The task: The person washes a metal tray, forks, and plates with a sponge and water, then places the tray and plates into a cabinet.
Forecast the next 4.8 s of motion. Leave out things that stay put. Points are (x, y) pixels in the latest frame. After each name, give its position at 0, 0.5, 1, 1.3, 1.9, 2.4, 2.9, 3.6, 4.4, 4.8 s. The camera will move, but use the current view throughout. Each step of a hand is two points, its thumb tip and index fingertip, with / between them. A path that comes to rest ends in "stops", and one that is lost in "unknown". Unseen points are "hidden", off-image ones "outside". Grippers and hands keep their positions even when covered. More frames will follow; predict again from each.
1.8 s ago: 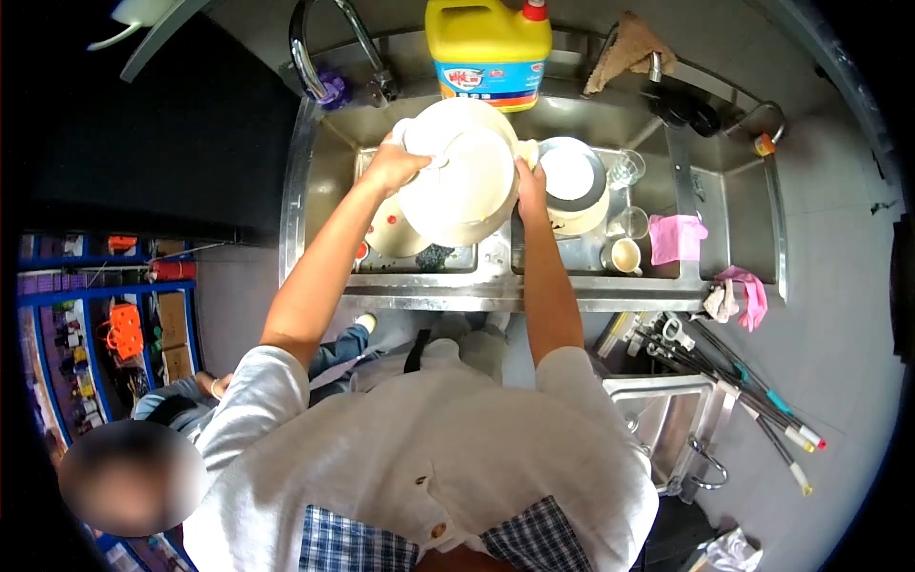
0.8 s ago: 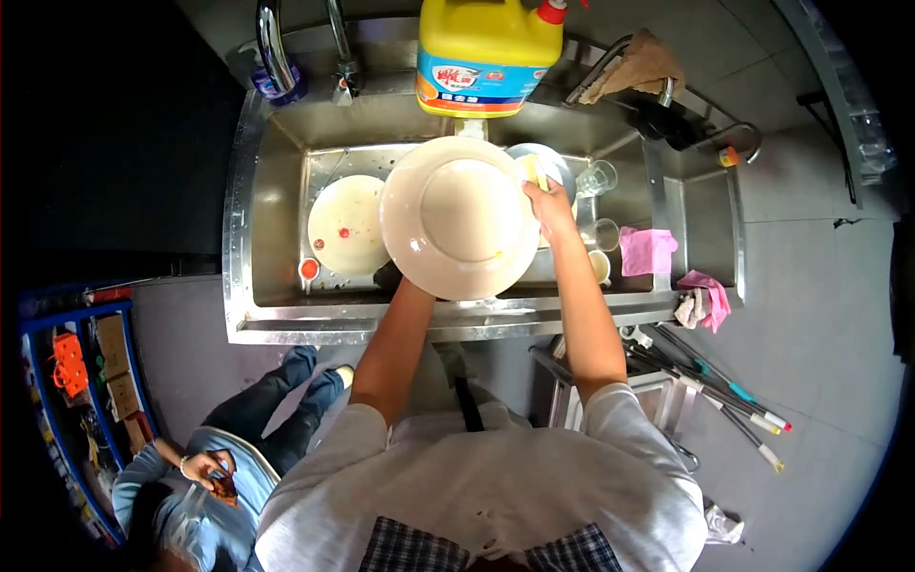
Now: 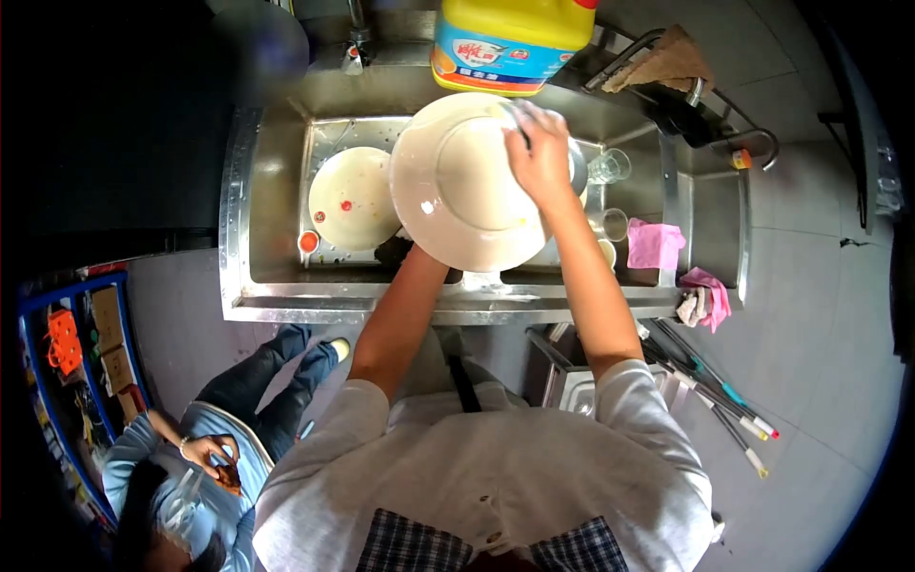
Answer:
large cream plate: hidden hidden hidden hidden hidden hidden hidden (309, 172) (368, 196) (357, 184)
green and yellow sponge: (518, 117) (453, 219) (445, 177) (502, 143) (524, 191) (529, 177) (514, 184) (494, 192) stops
chrome faucet handle: (353, 59) (353, 59) (353, 59) (353, 59) (353, 59) (353, 59) (353, 59) (353, 59) (342, 55) (335, 50)
right hand: (510, 131)/(511, 109) (467, 256)/(442, 233) (465, 211)/(449, 182) (506, 184)/(504, 154) (516, 232)/(520, 219) (524, 180)/(530, 166) (465, 185)/(455, 176) (381, 166)/(374, 154) (433, 215)/(428, 198) (421, 201)/(416, 186)

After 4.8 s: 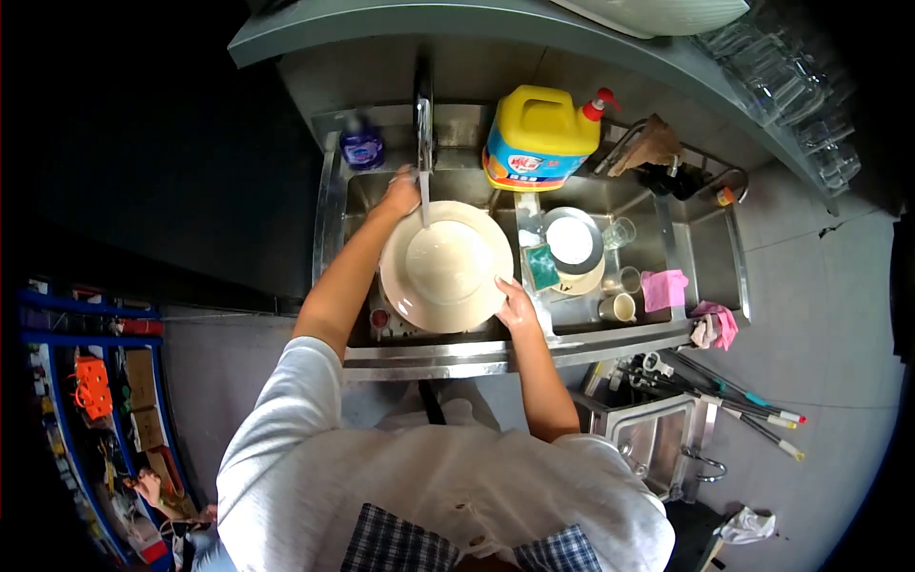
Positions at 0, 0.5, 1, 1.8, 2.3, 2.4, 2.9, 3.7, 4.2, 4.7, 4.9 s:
large cream plate: (446, 266) (419, 260) (427, 258) (429, 249) (414, 252) (406, 250) (410, 244) (411, 259) (432, 260) (402, 234) (390, 238)
left hand: (420, 182)/(423, 174) (440, 246)/(428, 217) (437, 245)/(417, 227) (409, 244)/(407, 220) (384, 263)/(378, 253) (375, 260)/(364, 257) (378, 262)/(392, 264) (389, 282)/(385, 269) (409, 281)/(399, 261) (383, 260)/(370, 241) (375, 261)/(358, 240)
right hand: (498, 277)/(490, 267) (466, 261)/(460, 254) (453, 253)/(452, 249) (414, 271)/(412, 260) (450, 252)/(447, 249) (440, 248)/(440, 244) (433, 225)/(430, 218) (435, 233)/(442, 211) (415, 250)/(411, 225) (436, 227)/(439, 233) (418, 233)/(431, 227)

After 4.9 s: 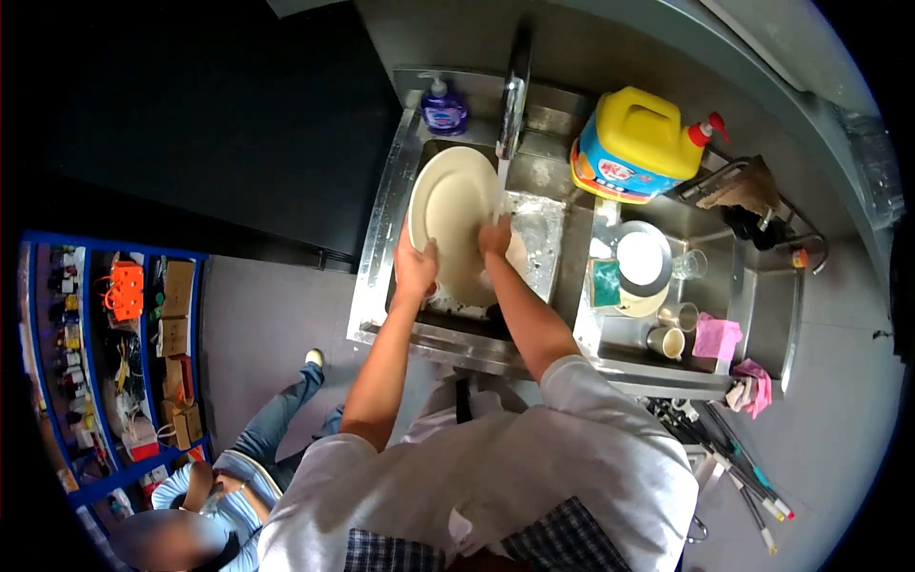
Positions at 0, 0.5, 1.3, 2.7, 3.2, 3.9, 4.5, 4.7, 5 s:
large cream plate: (456, 214) (463, 240) (495, 226) (478, 238) (494, 222) (490, 221) (475, 236) (478, 234) (489, 229)
left hand: (433, 239)/(419, 213) (441, 262)/(430, 239) (455, 223)/(451, 215) (480, 207)/(480, 205) (456, 225)/(457, 212) (467, 215)/(438, 212) (437, 228)/(441, 245) (437, 223)/(432, 242) (437, 211)/(440, 228)
right hand: (487, 214)/(502, 211) (476, 236)/(476, 208) (535, 241)/(529, 230) (501, 254)/(495, 220) (544, 229)/(541, 220) (534, 237)/(527, 228) (496, 197)/(492, 200) (500, 199)/(496, 201) (522, 237)/(519, 230)

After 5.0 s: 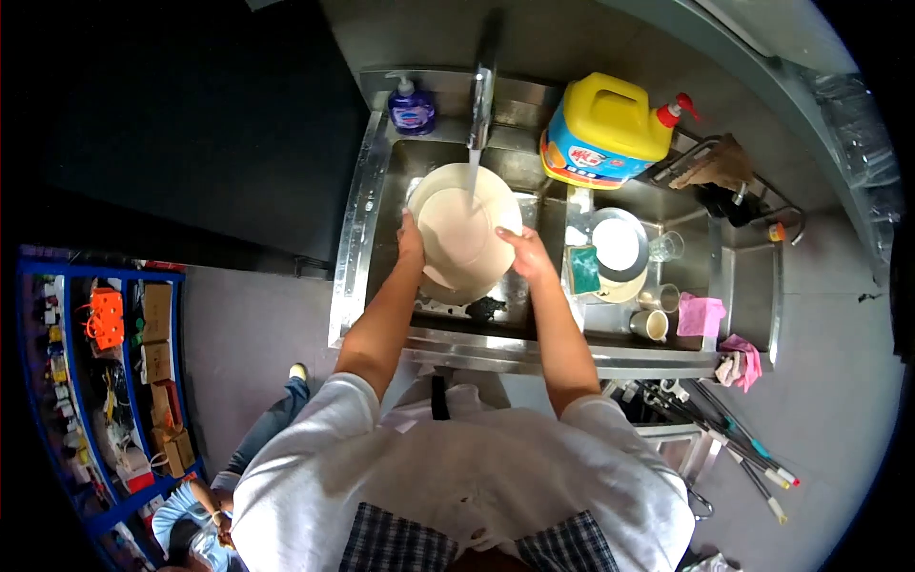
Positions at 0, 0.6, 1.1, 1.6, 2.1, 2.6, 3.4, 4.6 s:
large cream plate: (463, 225) (467, 219) (476, 225) (475, 216) (473, 230) (424, 236) (426, 286) (376, 285)
left hand: (410, 211)/(414, 228) (449, 194)/(471, 191) (435, 240)/(439, 225) (439, 233)/(434, 225) (439, 246)/(439, 237) (396, 252)/(395, 245) (375, 338)/(392, 307) (313, 285)/(316, 261)
right hand: (497, 229)/(493, 223) (485, 250)/(485, 246) (516, 272)/(513, 240) (506, 240)/(503, 231) (507, 248)/(503, 241) (485, 138)/(489, 141) (471, 245)/(451, 231) (453, 276)/(455, 266)

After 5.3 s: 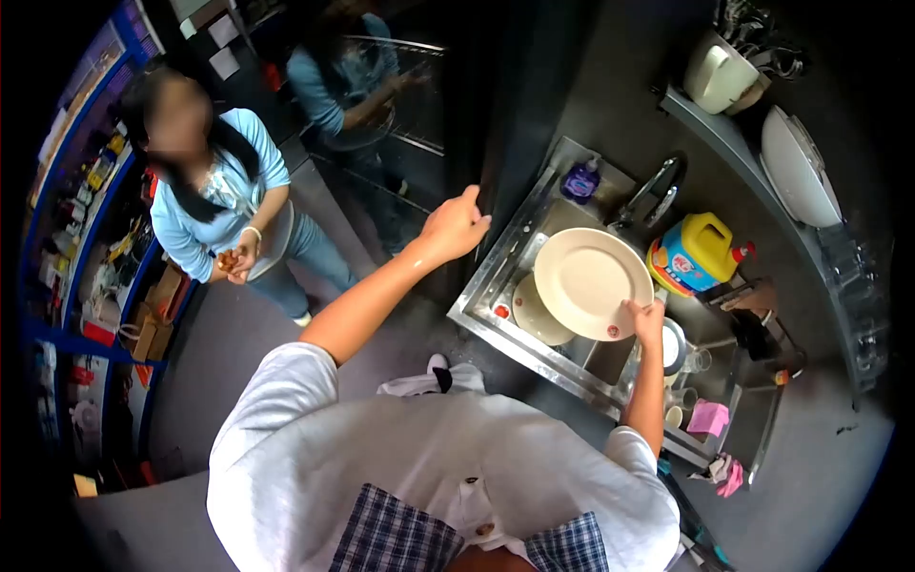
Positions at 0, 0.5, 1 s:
large cream plate: (593, 283) (591, 265) (603, 233)
black glass cabinet door: (375, 122) (371, 134) (196, 184)
left hand: (484, 219)/(475, 194) (437, 267)/(410, 262) (290, 320)/(272, 318)
right hand: (628, 304)/(629, 300) (626, 285)/(628, 279) (645, 256)/(651, 242)

